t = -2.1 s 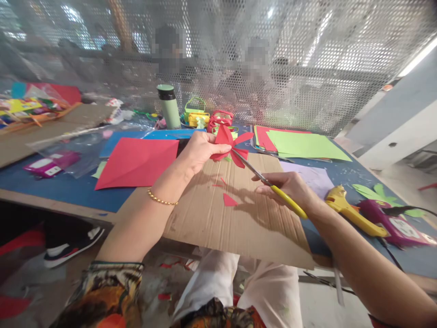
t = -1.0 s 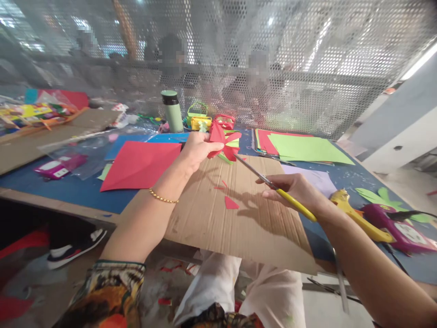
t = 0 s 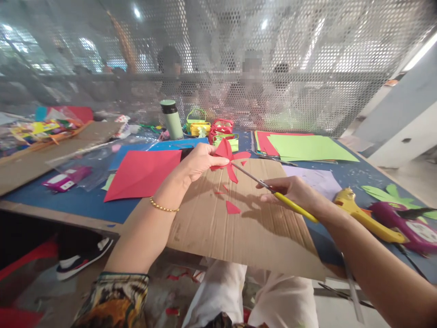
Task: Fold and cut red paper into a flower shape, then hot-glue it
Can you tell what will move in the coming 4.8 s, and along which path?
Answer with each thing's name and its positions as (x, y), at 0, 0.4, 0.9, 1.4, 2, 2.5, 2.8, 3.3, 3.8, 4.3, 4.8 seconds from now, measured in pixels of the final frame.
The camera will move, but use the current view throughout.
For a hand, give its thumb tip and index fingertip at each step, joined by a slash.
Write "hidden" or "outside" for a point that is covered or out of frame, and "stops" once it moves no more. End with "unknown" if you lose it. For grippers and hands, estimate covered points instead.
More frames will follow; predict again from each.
red paper flower: (228, 159) (228, 159) (229, 160) (230, 163) (230, 166) (230, 170) (230, 169) (229, 170) (221, 146) (215, 137) (215, 134)
scissors with red and yellow handles: (271, 190) (272, 189) (272, 191) (273, 192) (271, 192) (274, 194) (273, 195) (272, 197) (278, 185) (272, 179) (278, 189)
left hand: (230, 165)/(226, 162) (227, 163)/(225, 162) (228, 165)/(225, 164) (233, 169)/(224, 166) (236, 174)/(228, 168) (231, 176)/(227, 171) (232, 178)/(228, 172) (232, 176)/(229, 172) (223, 149)/(218, 151) (218, 141)/(213, 142) (217, 138)/(212, 142)
right hand: (255, 197)/(258, 195) (257, 198)/(260, 196) (256, 200)/(263, 200) (256, 202)/(263, 204) (257, 204)/(258, 202) (259, 207)/(264, 207) (259, 209)/(263, 204) (259, 208)/(263, 203) (264, 191)/(269, 188) (273, 180)/(271, 177) (225, 197)/(226, 195)

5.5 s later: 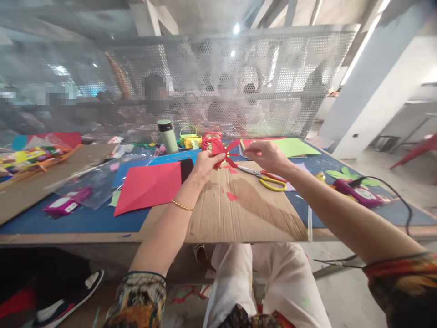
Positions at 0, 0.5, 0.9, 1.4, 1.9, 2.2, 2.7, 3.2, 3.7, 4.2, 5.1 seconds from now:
red paper flower: (224, 151) (245, 172) (244, 177) (249, 169) (245, 167) (245, 170) (246, 168) (248, 169) (247, 168) (245, 168) (252, 165)
left hand: (227, 154)/(223, 155) (249, 177)/(245, 175) (246, 185)/(243, 188) (252, 171)/(247, 168) (248, 166)/(244, 169) (247, 171)/(244, 172) (253, 174)/(245, 175) (251, 174)/(244, 176) (250, 172)/(243, 178) (251, 171)/(241, 179) (243, 171)/(239, 175)
right hand: (246, 152)/(243, 156) (249, 157)/(257, 171) (244, 178)/(244, 182) (251, 165)/(250, 171) (249, 165)/(247, 171) (251, 164)/(252, 172) (250, 164)/(249, 169) (253, 160)/(252, 174) (251, 164)/(253, 172) (251, 162)/(250, 170) (254, 157)/(259, 168)

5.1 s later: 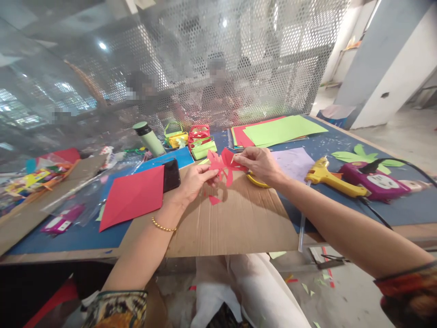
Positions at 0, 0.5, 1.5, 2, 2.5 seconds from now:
red paper flower: (231, 163) (231, 156) (197, 168) (201, 166) (223, 192)
red paper flower: (216, 164) (214, 163) (163, 175) (121, 196) (121, 196)
left hand: (221, 172)/(218, 177) (219, 169)/(214, 173) (161, 176)/(158, 177) (206, 183)/(213, 187) (180, 185)/(182, 172)
right hand: (229, 155)/(241, 165) (236, 148)/(246, 159) (202, 166)/(215, 169) (201, 174)/(213, 174) (230, 186)/(236, 186)

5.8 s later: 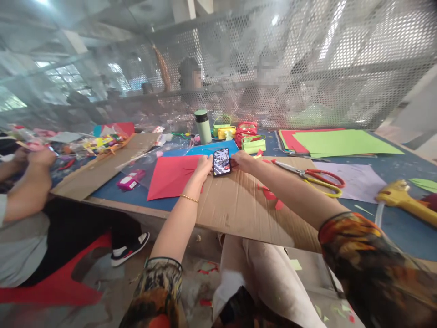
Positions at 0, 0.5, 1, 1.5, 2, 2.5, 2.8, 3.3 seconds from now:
black smartphone: (222, 161) (238, 148) (238, 148) (237, 148) (236, 148) (238, 148) (236, 154) (220, 163)
left hand: (213, 154)/(214, 159) (223, 142)/(242, 151) (249, 157)/(241, 152) (249, 158)/(241, 153) (248, 159)/(238, 154) (245, 153)/(243, 153) (215, 139)/(228, 149) (191, 140)/(203, 145)
right hand: (220, 152)/(222, 154) (241, 147)/(240, 148) (243, 148)/(237, 152) (243, 150)/(236, 151) (243, 150)/(236, 150) (244, 150)/(237, 151) (240, 155)/(238, 156) (223, 157)/(222, 160)

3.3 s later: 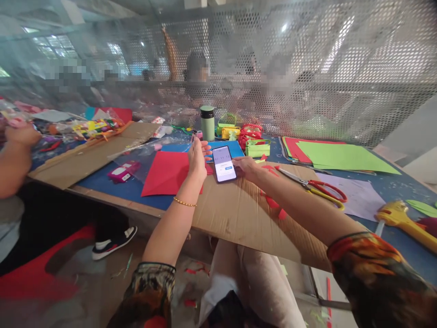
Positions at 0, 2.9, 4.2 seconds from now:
left hand: (195, 136)/(208, 142) (215, 168)/(217, 177) (202, 137)/(208, 139)
right hand: (226, 158)/(225, 160) (317, 178)/(313, 177) (327, 171)/(321, 171)

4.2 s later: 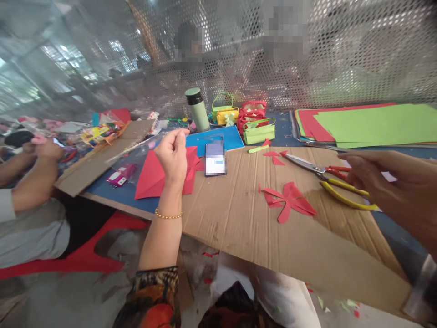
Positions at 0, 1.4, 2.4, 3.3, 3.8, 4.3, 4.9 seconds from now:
red paper flower: (287, 200) (287, 200) (274, 196) (283, 202) (271, 197) (259, 193) (262, 191)
left hand: (179, 131)/(189, 132) (276, 181)/(278, 187) (275, 180)/(277, 170) (279, 192)/(283, 190) unknown

